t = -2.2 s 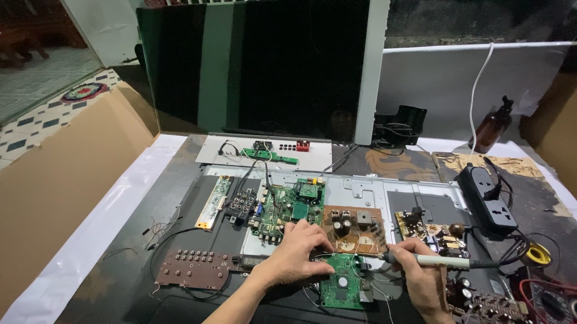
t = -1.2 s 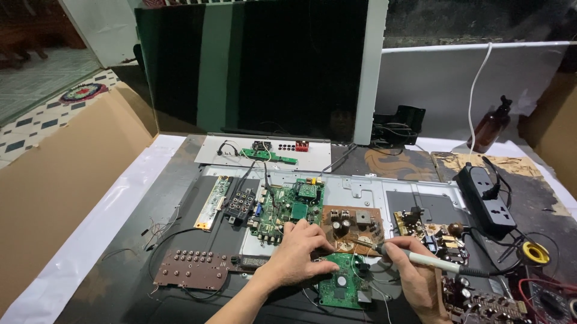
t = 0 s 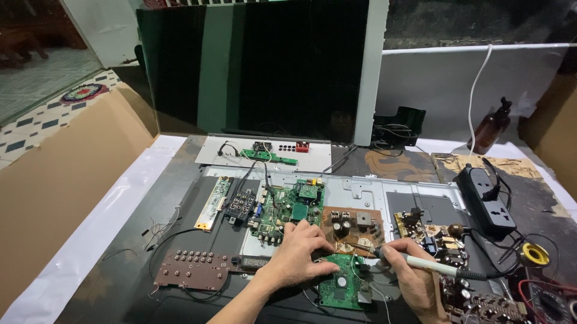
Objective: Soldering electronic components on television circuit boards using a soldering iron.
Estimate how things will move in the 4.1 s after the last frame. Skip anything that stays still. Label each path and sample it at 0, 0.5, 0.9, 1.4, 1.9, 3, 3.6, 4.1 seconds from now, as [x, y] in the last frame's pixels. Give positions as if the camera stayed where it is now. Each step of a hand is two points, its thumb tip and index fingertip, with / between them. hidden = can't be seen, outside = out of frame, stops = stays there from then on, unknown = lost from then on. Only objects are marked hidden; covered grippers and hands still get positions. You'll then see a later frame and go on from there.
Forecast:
right hand: [386, 247]/[382, 252] [387, 247]/[382, 252] [387, 248]/[381, 249] [398, 245]/[393, 248] stops

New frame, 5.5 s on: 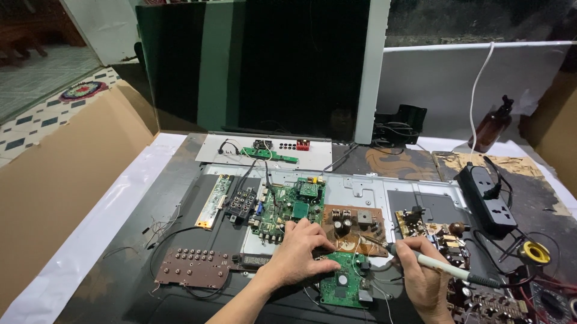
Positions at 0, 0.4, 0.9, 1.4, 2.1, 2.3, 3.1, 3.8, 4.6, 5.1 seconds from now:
soldering iron with white handle: [426, 260] [423, 260] [423, 259] [423, 259] [424, 260] [425, 260] [424, 259] [425, 260] [430, 248] [427, 251]
left hand: [340, 269]/[335, 251] [340, 269]/[335, 252] [340, 269]/[335, 251] [340, 269]/[335, 251] [340, 269]/[335, 251] [340, 270]/[335, 251] [340, 269]/[335, 251] [340, 269]/[335, 251] [339, 235]/[338, 220] [339, 233]/[337, 223]
right hand: [400, 243]/[396, 249] [398, 243]/[394, 247] [399, 243]/[394, 246] [398, 243]/[393, 246] [400, 244]/[396, 250] [399, 243]/[395, 250] [399, 243]/[395, 248] [401, 243]/[395, 248] [400, 239]/[397, 234] [398, 242]/[395, 240]

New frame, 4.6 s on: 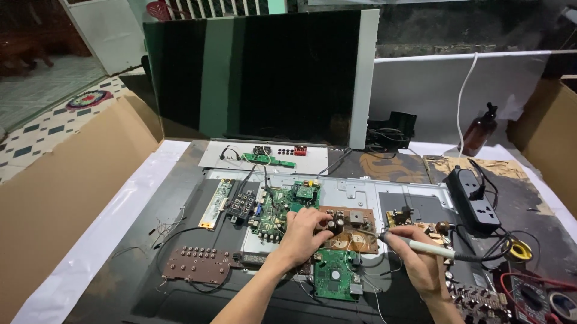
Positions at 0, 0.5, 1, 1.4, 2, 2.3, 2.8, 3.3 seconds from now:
soldering iron with white handle: [417, 245] [415, 248] [419, 247] [405, 250] [406, 250] [456, 242] [540, 246] [511, 245]
left hand: [333, 234]/[332, 220] [333, 233]/[332, 223] [332, 234]/[327, 220] [327, 239]/[324, 237] stops
right hand: [390, 237]/[387, 233] [388, 240]/[386, 239] [391, 242]/[391, 241] [382, 244]/[377, 243] [384, 244]/[379, 242] [429, 230]/[423, 227] [520, 228]/[502, 236] [494, 232]/[492, 239]

